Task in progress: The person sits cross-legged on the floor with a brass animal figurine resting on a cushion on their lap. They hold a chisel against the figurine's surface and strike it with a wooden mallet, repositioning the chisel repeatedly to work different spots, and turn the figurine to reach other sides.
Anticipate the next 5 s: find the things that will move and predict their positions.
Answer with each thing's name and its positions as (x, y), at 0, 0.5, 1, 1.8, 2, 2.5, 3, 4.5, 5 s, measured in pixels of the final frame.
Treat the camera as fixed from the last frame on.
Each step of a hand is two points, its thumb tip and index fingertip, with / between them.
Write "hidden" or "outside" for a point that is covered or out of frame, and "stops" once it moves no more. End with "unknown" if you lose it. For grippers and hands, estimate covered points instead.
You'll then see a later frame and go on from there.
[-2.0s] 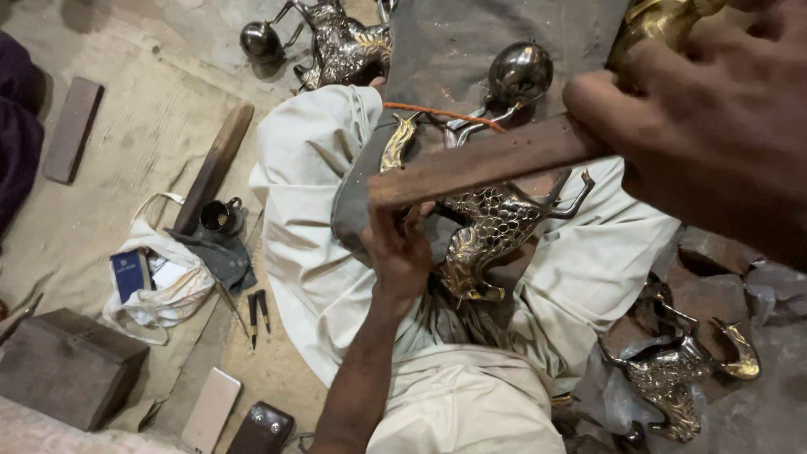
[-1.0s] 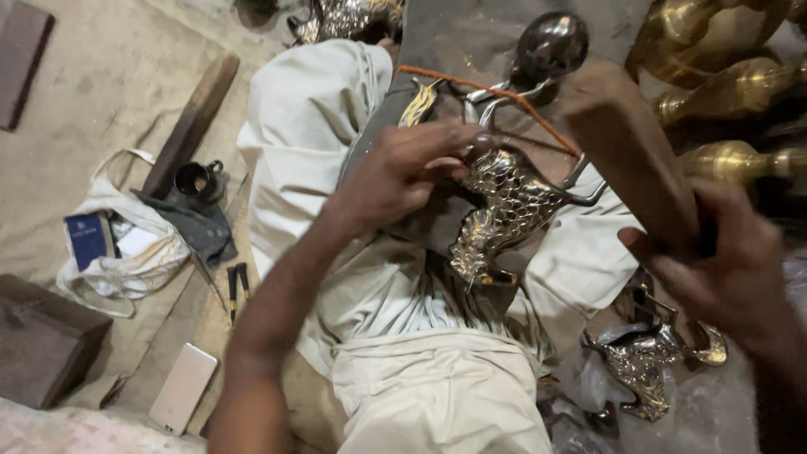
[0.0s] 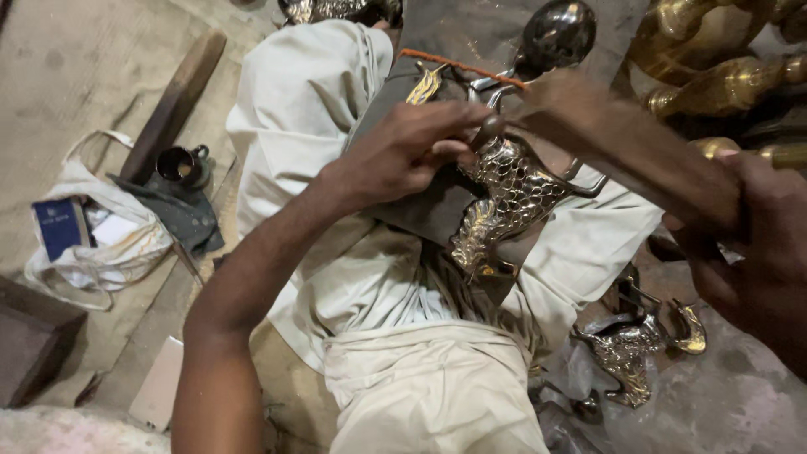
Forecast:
wooden mallet stick: (637, 154) (762, 167) (653, 142) (727, 154) (684, 148) (678, 177) (666, 236) (648, 196) (727, 204)
dark metal chisel: (485, 132) (494, 130) (497, 132) (500, 140) (498, 144) (531, 152) (532, 166) (545, 156) (547, 164)
left hand: (457, 155)/(493, 112) (454, 157)/(501, 108) (450, 158)/(504, 108) (461, 158)/(515, 113) (462, 161)/(513, 120) (482, 154)/(565, 132) (489, 167)/(548, 150) (507, 169)/(579, 125) (510, 173)/(573, 140)
right hand: (677, 227)/(709, 167) (668, 203)/(672, 182) (667, 231)/(655, 192) (652, 230)/(682, 207) (651, 234)/(682, 199) (640, 229)/(699, 200) (614, 243)/(641, 239) (629, 239)/(666, 198) (645, 237)/(672, 211)

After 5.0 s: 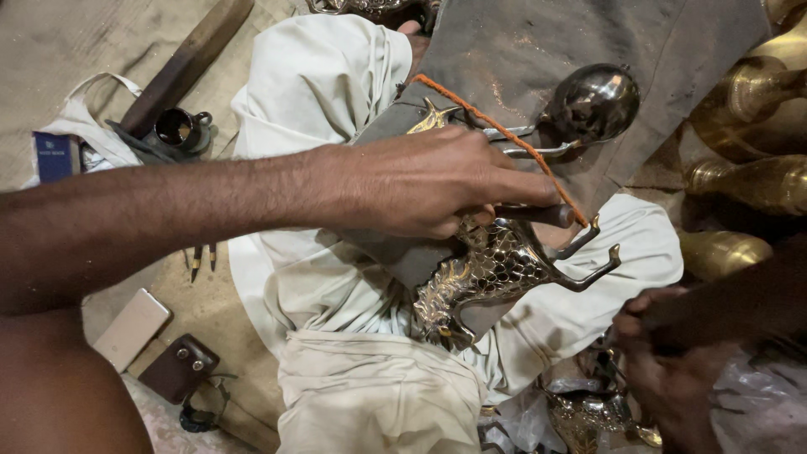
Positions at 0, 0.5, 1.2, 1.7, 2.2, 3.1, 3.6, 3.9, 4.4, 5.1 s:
wooden mallet stick: (731, 306) (635, 280) (624, 284) (675, 274) (741, 295) (728, 300) (669, 302) (662, 271) (675, 264) (716, 270)
dark metal chisel: (527, 213) (530, 222) (539, 231) (547, 218) (545, 226) (547, 236) (547, 240) (544, 241) (548, 229) (548, 231)
left hand: (483, 211)/(564, 195) (476, 219)/(564, 209) (498, 221)/(599, 224) (511, 225)/(581, 212) (507, 232)/(571, 213) (506, 232)/(573, 224) (513, 243)/(584, 227) (515, 244)/(583, 235) (522, 240)/(583, 229) (511, 234)/(577, 215)
right hand: (628, 313)/(667, 293) (608, 320)/(660, 298) (603, 327)/(643, 306) (619, 316)/(687, 290) (671, 298)/(718, 261) (649, 308)/(683, 279) (613, 311)/(640, 299) (623, 314)/(673, 291) (624, 304)/(677, 277) (625, 305)/(665, 275)

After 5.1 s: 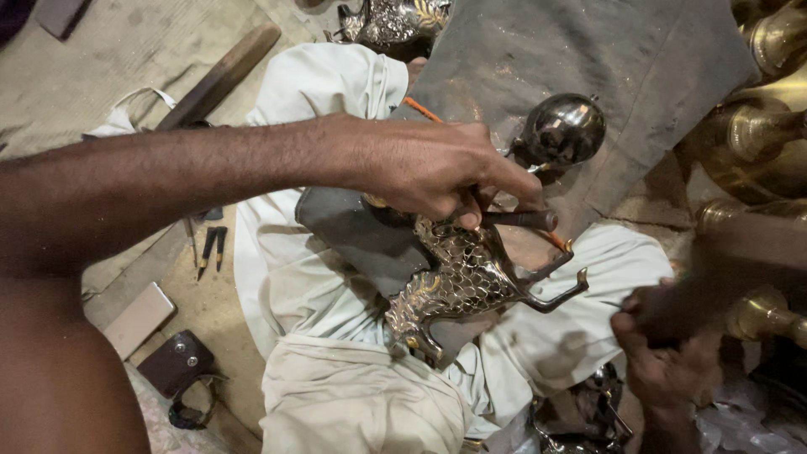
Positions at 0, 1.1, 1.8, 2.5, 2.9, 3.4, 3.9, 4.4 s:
wooden mallet stick: (706, 284) (643, 259) (709, 270) (598, 277) (640, 318) (574, 349) (591, 337) (600, 353)
dark metal chisel: (513, 219) (519, 212) (520, 214) (516, 221) (511, 239) (499, 253) (505, 251) (500, 256)
left hand: (476, 222)/(542, 204) (480, 224)/(546, 199) (485, 222)/(550, 205) (485, 222)/(547, 209) (487, 255)/(553, 236) (488, 262)/(543, 258) (472, 250)/(534, 240) (469, 250)/(527, 254)
right hand: (608, 317)/(652, 288) (599, 299)/(640, 274) (617, 296)/(651, 277) (579, 316)/(626, 289) (548, 392)/(619, 349) (523, 413)/(530, 371) (547, 406)/(548, 364) (535, 415)/(542, 382)

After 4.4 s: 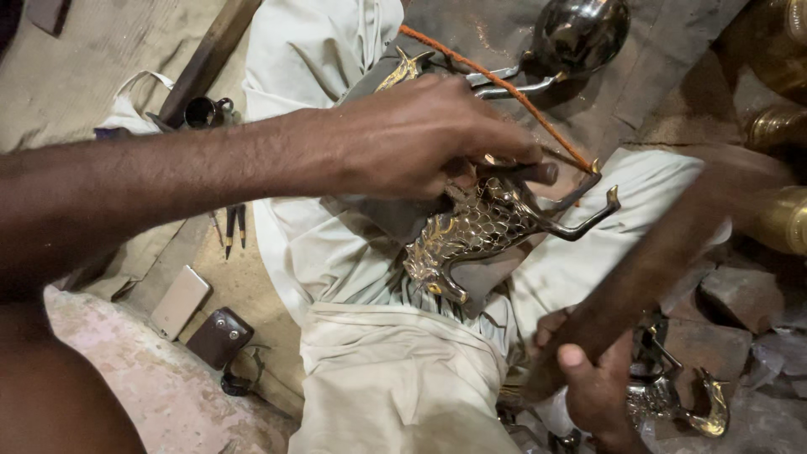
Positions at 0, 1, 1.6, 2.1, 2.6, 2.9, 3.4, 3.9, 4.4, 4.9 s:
wooden mallet stick: (643, 277) (638, 259) (656, 276) (591, 283) (601, 306) (615, 329) (569, 311) (675, 371) (650, 315) (640, 357)
dark metal chisel: (514, 170) (523, 161) (526, 169) (533, 178) (536, 200) (540, 203) (544, 207) (539, 190) (547, 185) (549, 188)
left hand: (478, 169)/(546, 161) (485, 176)/(559, 137) (485, 175)/(562, 142) (494, 168)/(577, 161) (501, 185)/(566, 194) (500, 182)/(555, 193) (509, 181)/(561, 197) (495, 178)/(574, 183) (504, 182)/(576, 176) (505, 182)/(579, 178)
right hand: (572, 350)/(577, 317) (597, 338)/(599, 316) (589, 347)/(600, 316) (557, 355)/(570, 332) (538, 363)/(555, 339) (520, 361)/(541, 337) (515, 366)/(531, 338) (556, 378)/(583, 346) (586, 372)/(609, 343) (571, 378)/(596, 353)

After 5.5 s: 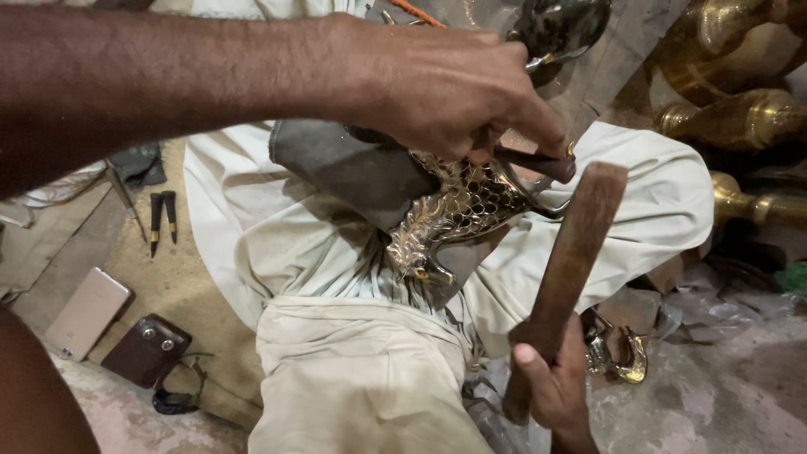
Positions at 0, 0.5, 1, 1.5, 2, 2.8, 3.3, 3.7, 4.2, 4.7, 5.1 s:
wooden mallet stick: (565, 284) (554, 308) (589, 277) (679, 294) (618, 248) (644, 259) (589, 269) (619, 265) (692, 238) (690, 227) (652, 192)
dark metal chisel: (530, 161) (539, 159) (534, 157) (541, 137) (545, 135) (544, 140) (535, 145) (527, 135) (545, 142) (546, 156) (541, 146)
left hand: (484, 139)/(563, 156) (508, 147)/(558, 153) (518, 165)/(551, 160) (495, 146)/(562, 124) (500, 139)/(565, 125) (499, 138)/(557, 124) (492, 137)/(539, 129) (504, 132)/(566, 121) (500, 161)/(575, 124) (500, 152)/(571, 137) (490, 159)/(566, 136)
right hand: (516, 345)/(528, 317) (520, 331)/(533, 303) (532, 345)/(536, 312) (597, 332)/(602, 301) (593, 321)/(605, 293) (596, 334)/(588, 301) (571, 321)/(569, 297) (568, 332)/(568, 313) (616, 270)/(684, 249) (614, 256)/(672, 216) (626, 261)/(678, 236)

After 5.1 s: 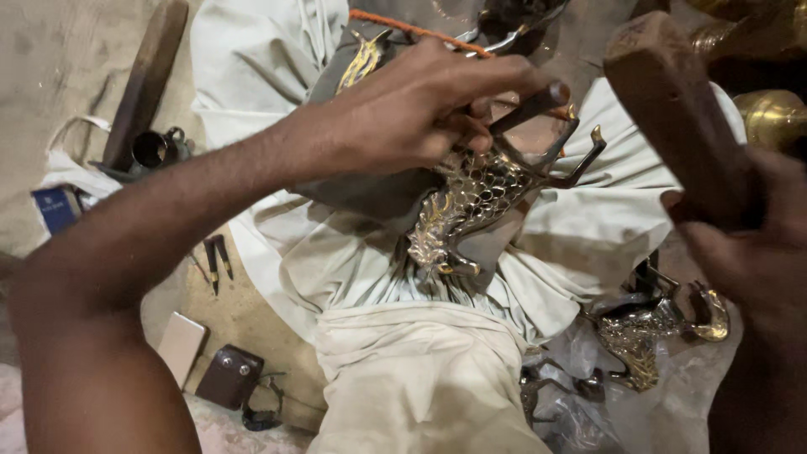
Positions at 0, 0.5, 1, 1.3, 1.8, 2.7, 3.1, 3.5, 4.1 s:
wooden mallet stick: (687, 126) (696, 111) (764, 200) (746, 195) (719, 166) (717, 180) (702, 181) (729, 226) (683, 192)
dark metal chisel: (526, 110) (527, 113) (527, 131) (525, 137) (533, 138) (544, 137) (574, 142) (582, 155) (575, 133)
left hand: (477, 136)/(550, 92) (471, 132)/(558, 80) (466, 149)/(547, 103) (479, 157)/(552, 112) (486, 160)/(555, 123) (500, 157)/(581, 118) (543, 167)/(618, 123) (536, 166)/(595, 142) (540, 158)/(593, 117)
right hand: (671, 211)/(730, 170) (669, 207)/(676, 198) (677, 236)/(701, 213) (683, 243)/(721, 216) (696, 250)/(759, 212) (677, 259)/(738, 220) (641, 254)/(699, 221) (631, 271)/(695, 247) (642, 251)/(704, 211)

